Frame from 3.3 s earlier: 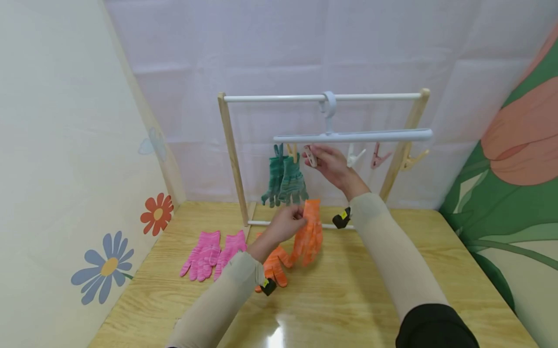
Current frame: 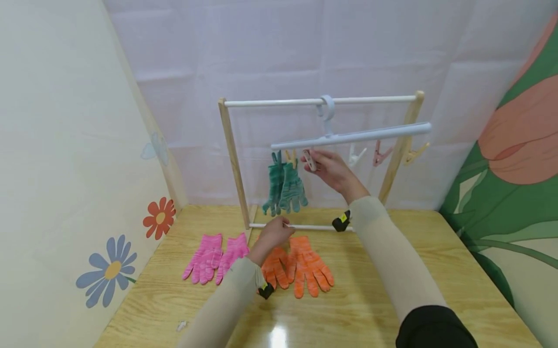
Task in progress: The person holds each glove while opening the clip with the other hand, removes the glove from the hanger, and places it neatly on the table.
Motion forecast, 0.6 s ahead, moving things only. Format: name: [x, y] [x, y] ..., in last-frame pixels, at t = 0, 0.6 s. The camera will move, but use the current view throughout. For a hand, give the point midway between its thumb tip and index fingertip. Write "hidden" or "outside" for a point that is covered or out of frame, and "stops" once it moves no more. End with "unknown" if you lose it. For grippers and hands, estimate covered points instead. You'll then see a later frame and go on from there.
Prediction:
left hand: [296, 227] [290, 201]

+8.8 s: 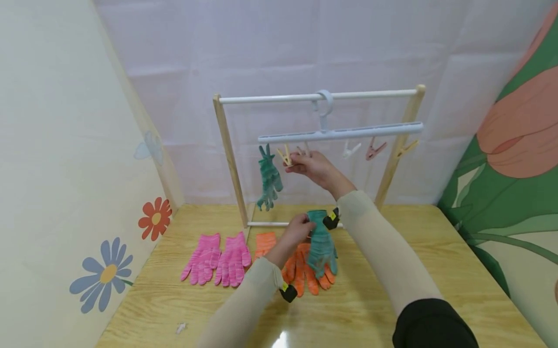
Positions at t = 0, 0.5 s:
green glove: [322, 244] [335, 247]

